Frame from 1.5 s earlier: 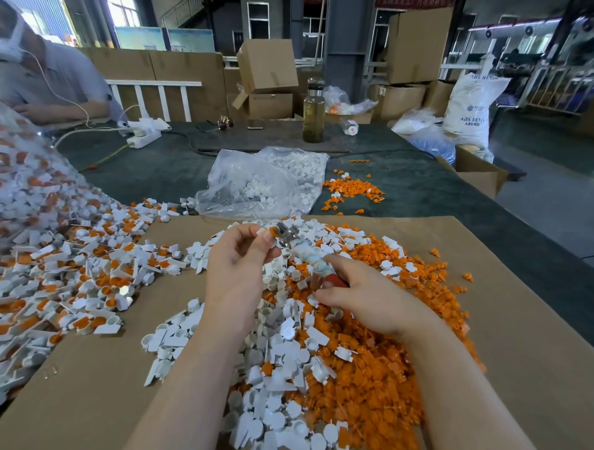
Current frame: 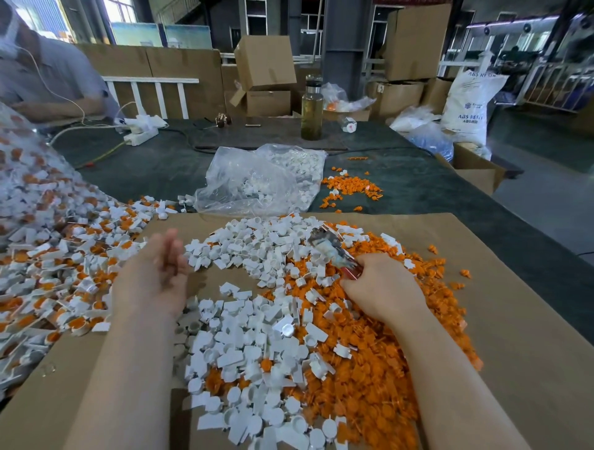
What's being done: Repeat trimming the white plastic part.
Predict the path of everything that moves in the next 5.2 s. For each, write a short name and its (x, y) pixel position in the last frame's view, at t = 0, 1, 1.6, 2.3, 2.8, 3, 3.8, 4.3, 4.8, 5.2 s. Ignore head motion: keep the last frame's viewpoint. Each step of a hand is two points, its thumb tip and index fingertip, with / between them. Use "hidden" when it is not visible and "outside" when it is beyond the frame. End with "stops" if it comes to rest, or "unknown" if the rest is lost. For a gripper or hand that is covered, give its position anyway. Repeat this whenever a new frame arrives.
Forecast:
pliers with taped red handles: (335, 252) (324, 262) (338, 225) (329, 214) (321, 218) (319, 218) (322, 216) (322, 217) (313, 245) (308, 252)
white plastic part: hidden (288, 268) (276, 257) (280, 251) (292, 241) (293, 241) (304, 242) (296, 239) (273, 226) (267, 224)
small orange plastic insert: hidden hidden hidden hidden (313, 242) (307, 243) (311, 241) (302, 240) (278, 225) (272, 222)
left hand: (170, 229)/(176, 227) (301, 264)/(304, 265) (294, 248)/(293, 245) (293, 243)/(291, 244) (292, 244)/(294, 241) (296, 246)/(294, 244) (307, 241)/(309, 240) (296, 238)/(293, 240) (273, 226)/(273, 228) (268, 224)/(269, 226)
right hand: (343, 276)/(352, 280) (339, 277)/(347, 279) (333, 247)/(338, 263) (316, 242)/(320, 244) (312, 242)/(318, 242) (311, 243)/(317, 242) (313, 241)/(319, 239) (312, 255)/(311, 251) (312, 286)/(307, 270) (312, 289)/(313, 285)

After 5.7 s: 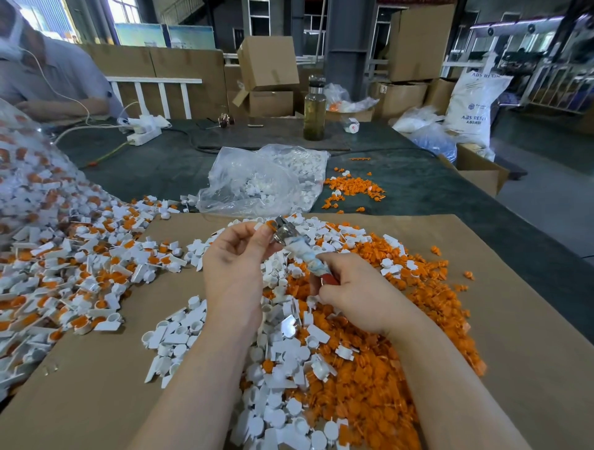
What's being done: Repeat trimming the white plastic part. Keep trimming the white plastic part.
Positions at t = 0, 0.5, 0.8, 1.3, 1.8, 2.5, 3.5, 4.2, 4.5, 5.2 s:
pliers with taped red handles: (306, 252) (333, 238) (351, 234) (323, 261) (319, 261) (353, 211) (331, 213) (328, 213) (325, 217) (315, 242)
white plastic part: (266, 225) (160, 247) hidden hidden hidden hidden hidden hidden hidden hidden
white plastic part: hidden hidden hidden hidden hidden (289, 244) (300, 239) (309, 241) (308, 241) (280, 227)
small orange plastic insert: hidden hidden hidden hidden hidden hidden (312, 239) (316, 240) (313, 240) (286, 228)
left hand: (268, 227)/(267, 228) (159, 248)/(164, 239) (117, 270)/(123, 251) (219, 241)/(218, 242) (234, 282)/(230, 283) (292, 256)/(295, 244) (303, 242)/(298, 243) (315, 242)/(316, 241) (311, 240)/(307, 240) (280, 229)/(278, 232)
right hand: (317, 289)/(314, 291) (331, 263)/(339, 273) (353, 259)/(359, 272) (323, 278)/(339, 280) (324, 276)/(334, 276) (326, 241)/(332, 245) (317, 239)/(327, 238) (316, 240)/(323, 239) (317, 248)/(314, 248) (312, 286)/(307, 272)

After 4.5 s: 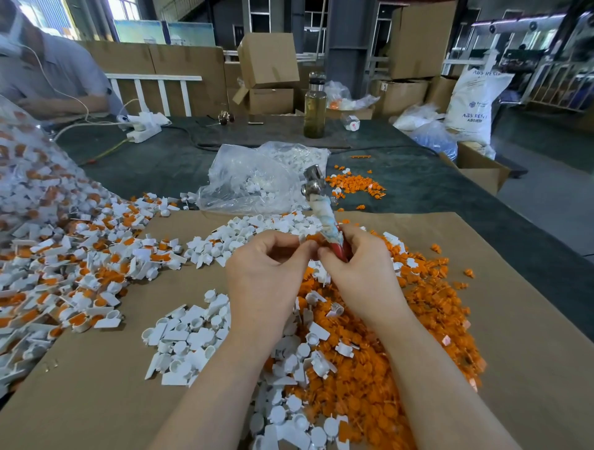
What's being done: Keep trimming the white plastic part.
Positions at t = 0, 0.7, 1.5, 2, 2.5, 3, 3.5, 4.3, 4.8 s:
pliers with taped red handles: (326, 214) (316, 239) (303, 248) (317, 237) (341, 244) (323, 263) (321, 263) (337, 215) (326, 220)
white plastic part: (308, 238) (280, 224) (267, 219) (200, 223) hidden hidden hidden hidden hidden
small orange plastic insert: (314, 238) (287, 225) (271, 219) (197, 223) hidden hidden hidden hidden hidden
left hand: (311, 237)/(307, 237) (280, 226)/(279, 229) (266, 221)/(267, 225) (199, 229)/(204, 226) (124, 264)/(130, 249) (238, 243)/(235, 237) (258, 273)/(259, 271) (304, 258)/(296, 248) (307, 253)/(298, 247)
right hand: (318, 245)/(315, 245) (313, 283)/(308, 270) (309, 288)/(305, 284) (317, 262)/(319, 268) (345, 265)/(357, 277) (329, 279)/(340, 280) (331, 279)/(344, 276) (325, 240)/(325, 242) (306, 254)/(317, 245)

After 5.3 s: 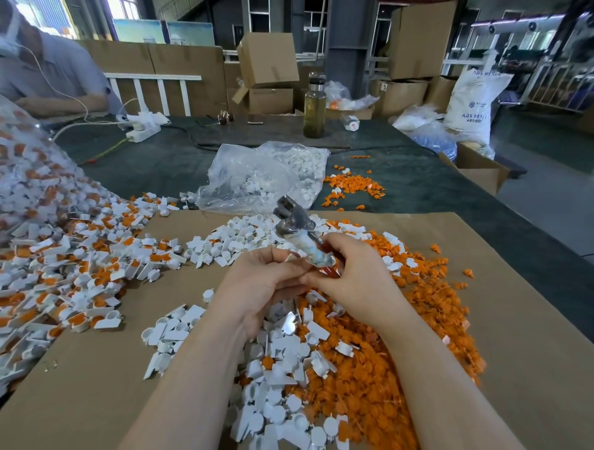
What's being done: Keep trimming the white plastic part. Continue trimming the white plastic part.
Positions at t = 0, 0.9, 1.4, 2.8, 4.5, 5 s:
pliers with taped red handles: (306, 241) (340, 212) (333, 212) (328, 222) (339, 230) (326, 257)
white plastic part: (292, 258) (286, 236) (303, 236) (293, 232) (144, 246) hidden
small orange plastic insert: hidden (317, 243) (316, 235) (299, 233) hidden hidden
left hand: (312, 266)/(307, 263) (297, 239)/(293, 238) (305, 242)/(302, 241) (295, 233)/(290, 235) (142, 249)/(147, 241) unknown
right hand: (297, 275)/(316, 262) (318, 243)/(322, 238) (317, 236)/(326, 234) (322, 264)/(320, 256) (340, 260)/(339, 262) (335, 274)/(344, 279)

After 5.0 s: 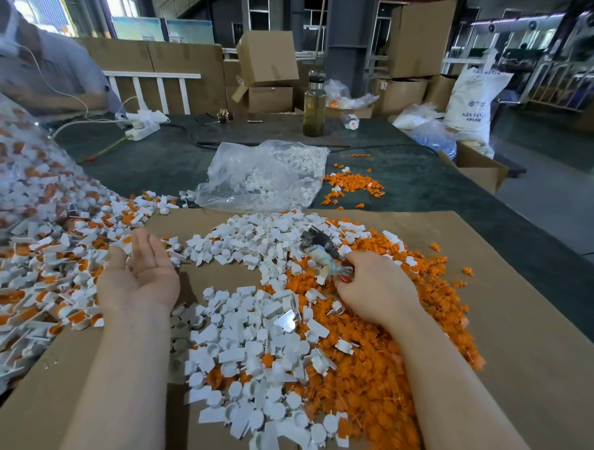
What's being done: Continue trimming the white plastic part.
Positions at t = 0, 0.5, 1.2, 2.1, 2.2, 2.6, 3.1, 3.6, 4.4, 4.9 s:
pliers with taped red handles: (326, 255) (319, 260) (335, 230) (357, 207) (358, 205) (421, 219) (464, 229) (315, 245) (332, 221) (331, 218)
white plastic part: hidden hidden hidden (281, 276) (280, 274) (272, 258) (268, 253) (269, 254) (287, 245) (296, 243)
right hand: (335, 272)/(344, 277) (324, 277)/(334, 270) (333, 254)/(338, 258) (328, 240)/(330, 234) (329, 240)/(330, 234) (422, 246)/(433, 242) (450, 257)/(456, 258) (324, 263)/(329, 264) (313, 246)/(317, 253) (313, 250)/(312, 247)

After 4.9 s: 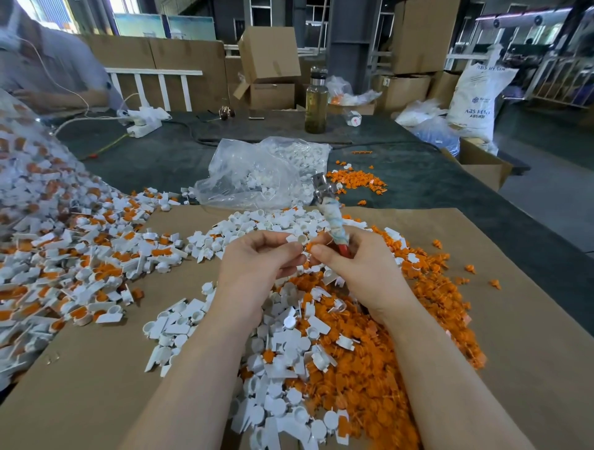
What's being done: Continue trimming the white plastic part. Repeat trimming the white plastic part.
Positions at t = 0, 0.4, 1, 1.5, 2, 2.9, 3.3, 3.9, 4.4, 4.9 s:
pliers with taped red handles: (332, 214) (334, 212) (327, 213) (310, 226) (331, 228) (322, 218) (329, 217) (320, 247) (314, 247) (346, 236)
white plastic part: (297, 239) (298, 238) (308, 243) (303, 246) (288, 229) (304, 239) (296, 236) (281, 224) (276, 225) (146, 244)
small orange plastic insert: (308, 247) (311, 238) (314, 241) (304, 235) (295, 229) (310, 239) (303, 237) (288, 223) (283, 224) hidden
left hand: (301, 246)/(293, 241) (303, 244)/(295, 243) (312, 245)/(314, 249) (309, 245)/(302, 252) (292, 232)/(287, 232) (306, 238)/(302, 242) (298, 236)/(292, 239) (285, 226)/(283, 227) (280, 227)/(278, 229) (146, 249)/(153, 236)
right hand: (314, 246)/(313, 244) (318, 237)/(323, 239) (313, 241)/(326, 249) (315, 255)/(315, 255) (324, 267)/(321, 260) (311, 242)/(316, 237) (315, 249)/(317, 244) (315, 283)/(310, 273) (319, 277)/(311, 275) (349, 256)/(356, 263)

